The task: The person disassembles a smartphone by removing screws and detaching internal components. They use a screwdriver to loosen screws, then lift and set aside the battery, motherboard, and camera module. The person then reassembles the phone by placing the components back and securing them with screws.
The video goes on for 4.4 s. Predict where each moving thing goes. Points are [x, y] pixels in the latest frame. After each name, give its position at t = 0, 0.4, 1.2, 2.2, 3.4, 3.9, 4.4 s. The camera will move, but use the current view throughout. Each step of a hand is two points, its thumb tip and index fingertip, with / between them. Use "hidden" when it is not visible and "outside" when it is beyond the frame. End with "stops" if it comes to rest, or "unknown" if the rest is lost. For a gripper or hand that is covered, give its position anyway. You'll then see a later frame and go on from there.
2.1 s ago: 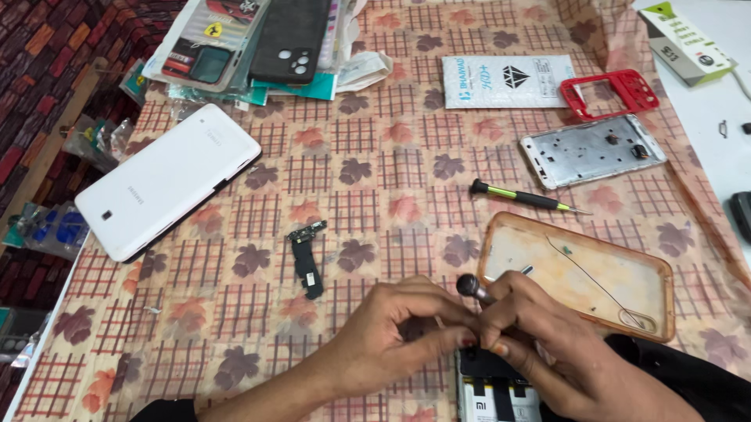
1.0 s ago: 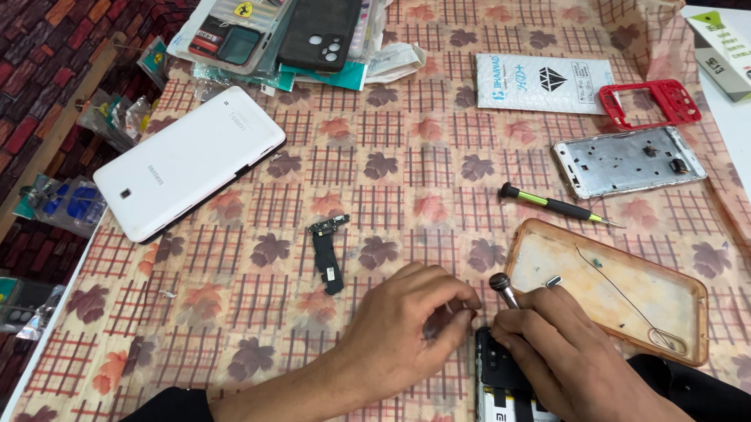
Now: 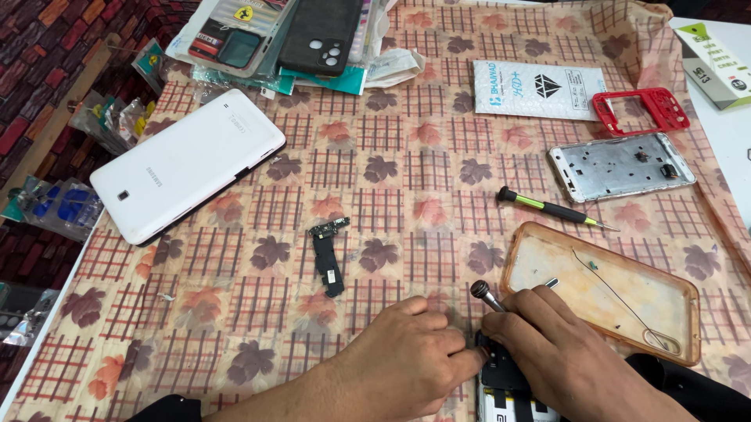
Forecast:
silver precision screwdriver: [494, 304] [496, 303] [549, 355] [573, 330] [574, 334] [577, 335] [554, 347]
right hand: [504, 346]/[488, 319] [510, 347]/[492, 319] [530, 381]/[552, 329] [566, 328]/[629, 306] [574, 342]/[589, 322] [580, 335]/[569, 314] [579, 352]/[521, 338]

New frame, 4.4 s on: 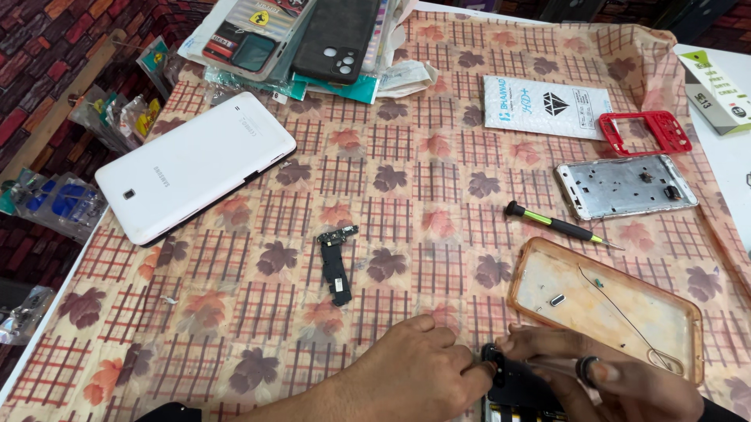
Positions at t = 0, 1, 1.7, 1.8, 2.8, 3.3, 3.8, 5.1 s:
silver precision screwdriver: [561, 365] [556, 329] [549, 329] [594, 300] [574, 280] [600, 274] [586, 290] [554, 312]
opened smartphone with exposed battery: [524, 402] [524, 402] [524, 402] [530, 404] [507, 383] [501, 352] stops
small charging circuit board: [337, 234] [337, 234] [337, 234] [337, 234] [337, 234] [331, 237] [324, 240] [542, 327]
left hand: [466, 395]/[456, 383] [463, 396]/[462, 379] outside/[489, 414] outside outside [427, 281]/[425, 270] [341, 234]/[344, 227] [536, 363]/[519, 343]
right hand: [587, 370]/[527, 354] [534, 351]/[602, 323] [516, 343]/[565, 314] [581, 323]/[662, 273] [585, 323]/[567, 295] [605, 316]/[586, 299] [608, 326]/[573, 313] [559, 351]/[544, 342]

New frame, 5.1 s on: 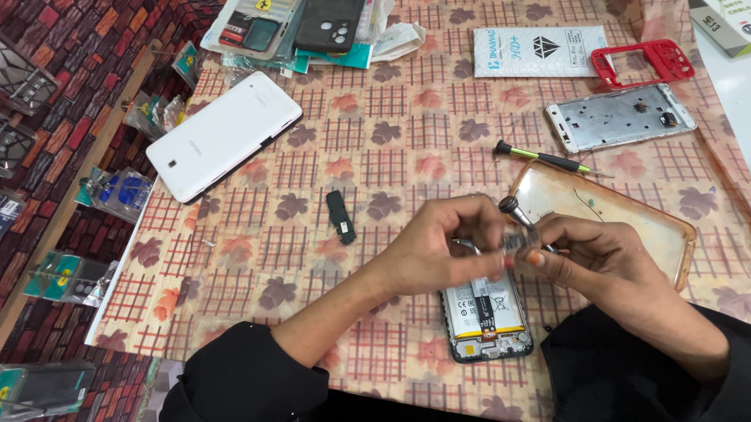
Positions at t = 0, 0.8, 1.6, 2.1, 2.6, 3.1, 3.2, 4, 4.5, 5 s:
silver precision screwdriver: [532, 230] [547, 250] [516, 241] [517, 242] [511, 244] stops
small charging circuit board: [516, 240] [505, 339] [507, 336] [510, 336] [503, 335] [510, 331] stops
left hand: [504, 264]/[490, 250] [482, 366]/[483, 347] [499, 362]/[488, 334] [493, 363]/[513, 352] [486, 348]/[512, 349] [471, 344]/[517, 347] [486, 359]/[519, 343] [505, 371]/[509, 354] [490, 373]/[508, 357] [490, 367]/[512, 360]
right hand: [536, 262]/[525, 257] [558, 229]/[526, 258] [537, 251]/[516, 272] [535, 257]/[519, 273] [528, 263]/[512, 277] [529, 263]/[513, 277] [530, 263]/[514, 277] [529, 268]/[514, 279] [529, 267]/[514, 276] [523, 275]/[511, 279]

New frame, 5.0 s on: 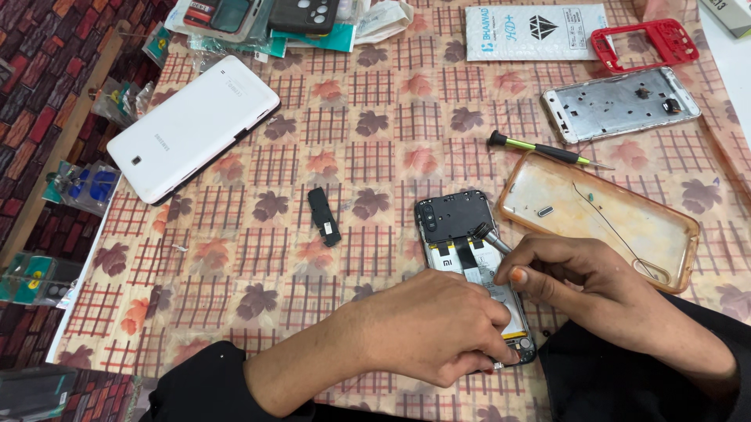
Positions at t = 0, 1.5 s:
silver precision screwdriver: [503, 247] [555, 236]
black speaker module: [324, 217] [468, 265]
left hand: [485, 378]/[508, 370] [473, 283]/[480, 264]
right hand: [519, 277]/[507, 281] [557, 243]/[530, 231]

